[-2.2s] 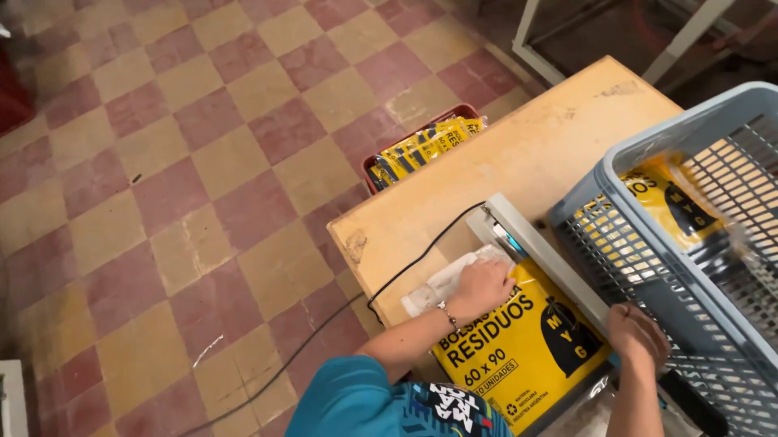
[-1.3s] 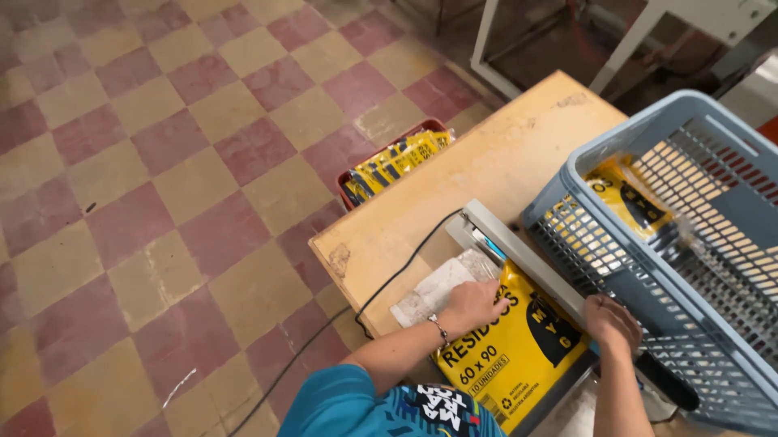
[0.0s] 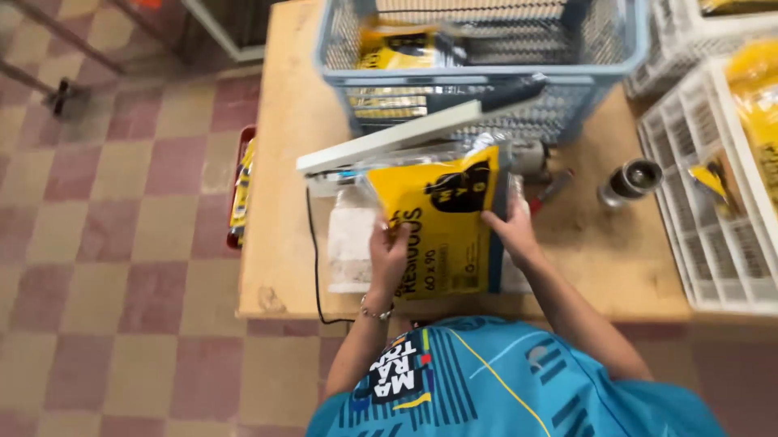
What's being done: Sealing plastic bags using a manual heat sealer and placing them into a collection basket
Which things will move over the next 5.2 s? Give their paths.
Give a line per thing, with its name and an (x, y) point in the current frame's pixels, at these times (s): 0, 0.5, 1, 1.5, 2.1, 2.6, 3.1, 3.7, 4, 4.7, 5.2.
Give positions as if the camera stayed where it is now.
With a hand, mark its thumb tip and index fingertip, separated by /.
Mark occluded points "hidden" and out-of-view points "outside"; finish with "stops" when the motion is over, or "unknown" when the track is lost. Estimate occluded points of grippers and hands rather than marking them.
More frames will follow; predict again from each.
metal mate cup with straw: (630, 182) (630, 182) (630, 182) (630, 182) (618, 184) (595, 190) (483, 293) (427, 335) (408, 340) (409, 334) (408, 328)
yellow pack of garbage bags: (440, 225) (468, 237) (632, 212) outside outside outside outside hidden hidden hidden hidden
left hand: (406, 224)/(398, 226) (373, 215)/(372, 211) (385, 217)/(387, 224) (395, 224)/(395, 227) (415, 233)/(415, 234) (437, 246)/(437, 247) (412, 274)/(412, 277) (398, 284)/(400, 286) (390, 288)/(393, 291) (392, 297)/(395, 299) (389, 301)/(393, 287)
right hand: (475, 211)/(509, 175) (509, 248)/(518, 255) unknown

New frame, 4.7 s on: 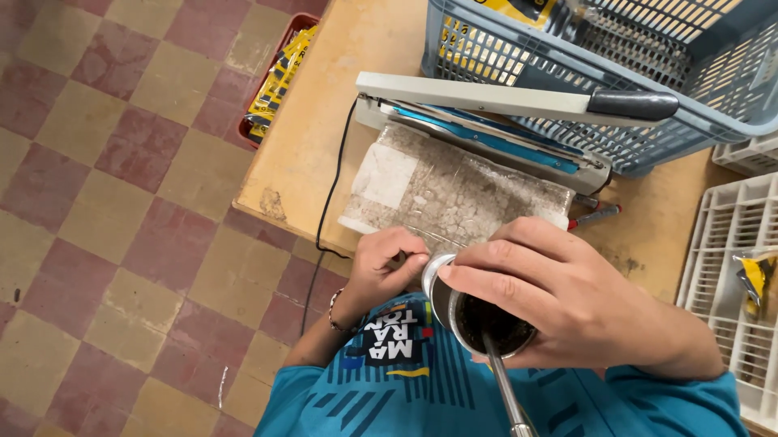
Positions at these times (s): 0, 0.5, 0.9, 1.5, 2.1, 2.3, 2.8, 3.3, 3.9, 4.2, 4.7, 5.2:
metal mate cup with straw: (481, 311) (485, 300) (468, 262) (401, 237) (178, 185) (167, 183) (160, 185) (126, 155) outside outside outside hidden
left hand: (425, 255)/(425, 258) (423, 258)/(432, 246) (428, 304)/(436, 231) (442, 260)/(407, 195) (279, 167)/(225, 158) (261, 165)/(209, 159) (265, 163)/(222, 159) (239, 148)/(200, 140) (379, 153)/(375, 148) (446, 190)/(442, 190) (450, 188)/(442, 191) (447, 188)/(439, 197)
right hand: (467, 347)/(449, 273) (472, 344)/(451, 268) (452, 315)/(444, 235) (418, 281)/(430, 181) (498, 233)/(488, 234) (508, 229)/(491, 230) (506, 229)/(487, 229) (502, 227)/(484, 229) (493, 221)/(483, 219) (496, 210)/(487, 206) stops

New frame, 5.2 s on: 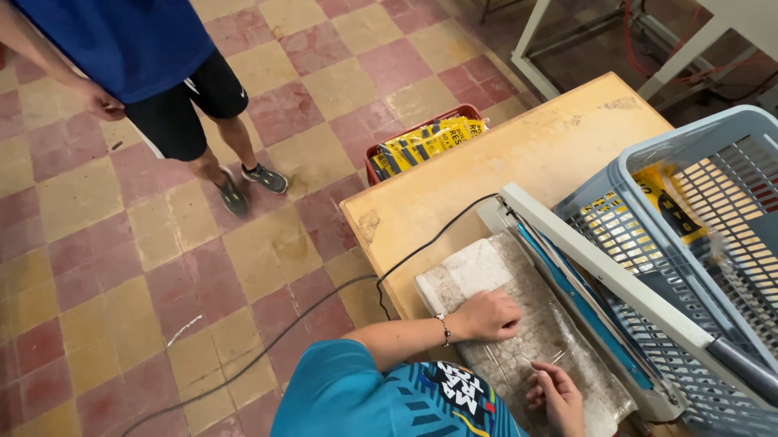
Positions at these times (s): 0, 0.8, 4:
left hand: (516, 324)/(504, 326) (507, 335)/(495, 329) (499, 333)/(493, 333)
right hand: (540, 371)/(532, 365) (529, 373)/(522, 362) (680, 233)/(697, 241)

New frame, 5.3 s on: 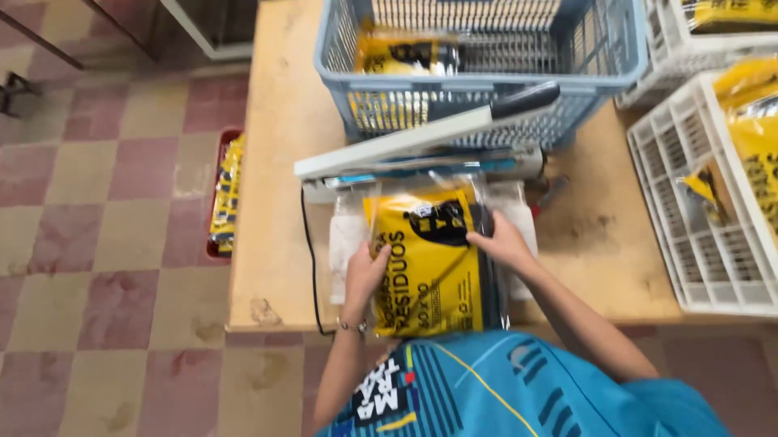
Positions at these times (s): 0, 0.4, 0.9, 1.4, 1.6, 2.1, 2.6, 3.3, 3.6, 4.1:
heat sealer with white lever arm: (425, 135) (425, 135) (425, 135) (425, 135) (425, 135) (425, 135) (435, 139) (420, 161) stops
yellow pack of garbage bags: (428, 257) (445, 249) (426, 243) (425, 230) (425, 226) (423, 222) (412, 241) (373, 201) (358, 196) (354, 198)
left hand: (399, 246)/(388, 248) (375, 236)/(369, 236) (354, 209)/(355, 213) (355, 197)/(352, 204) (357, 198)/(353, 203) (356, 193)/(352, 201) (362, 193)/(351, 195) (358, 187)/(356, 200) (358, 188)/(357, 201) (364, 190)/(361, 205)
right hand: (460, 236)/(480, 227) (473, 220)/(494, 198) (465, 193)/(476, 187) (470, 160)/(469, 158) (470, 159)/(474, 151) (473, 157)/(480, 151) (407, 131)/(434, 137) (417, 140)/(434, 154) stops

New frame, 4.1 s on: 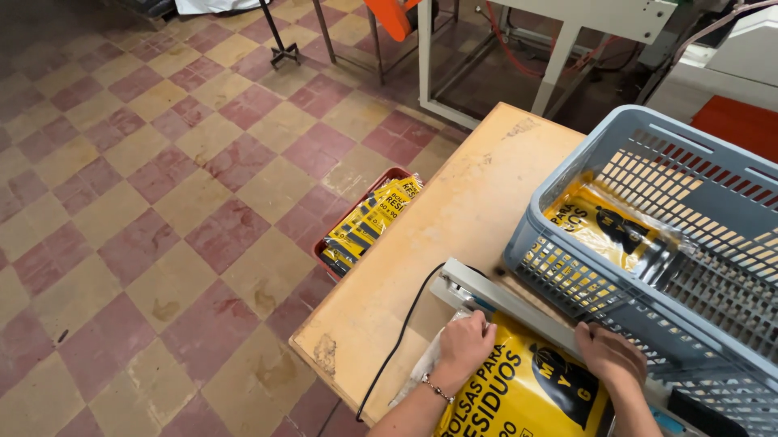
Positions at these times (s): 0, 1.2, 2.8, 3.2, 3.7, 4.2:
heat sealer with white lever arm: (571, 342) (611, 339) stops
yellow pack of garbage bags: (525, 388) (533, 423) hidden outside stops
yellow pack of garbage bags: outside outside outside outside outside (539, 428)
left hand: (494, 324)/(481, 333) (489, 357)/(481, 357) (491, 409)/(478, 409) (486, 407)/(473, 406) (492, 360)/(470, 334) (488, 335)/(477, 323)
right hand: (583, 321)/(583, 342) (582, 425)/(620, 421) outside (604, 415)/(613, 415) (636, 401)/(639, 407) (632, 376)/(641, 382)

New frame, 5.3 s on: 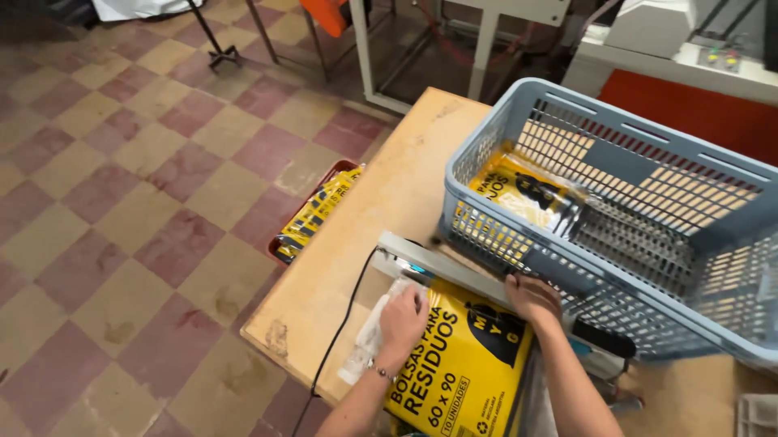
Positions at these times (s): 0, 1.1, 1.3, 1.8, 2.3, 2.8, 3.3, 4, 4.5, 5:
heat sealer with white lever arm: (496, 289) (499, 289) (502, 291) (507, 286) (507, 286) (507, 286) (507, 286) (507, 286) (507, 286) (488, 275)
yellow pack of garbage bags: (462, 362) (467, 360) (475, 362) (466, 364) (477, 391) outside outside hidden hidden hidden
yellow pack of garbage bags: outside outside outside outside (454, 433) (457, 403) (464, 403) (457, 397) (454, 373) (454, 357)
left hand: (429, 298)/(417, 301) (436, 336)/(415, 328) (459, 368)/(433, 331) (452, 388)/(432, 341) (456, 428)/(450, 384) (438, 391)/(438, 364) (440, 397)/(440, 368) (414, 362)/(401, 335) (421, 301)/(412, 301) (419, 286)/(410, 285)
right hand: (507, 276)/(511, 283) (512, 274)/(514, 287) (517, 274)/(519, 286) (524, 349)/(538, 343) (518, 404)/(531, 408) outside outside (523, 343)/(525, 342) (550, 324)/(555, 324) (504, 282)/(511, 291)

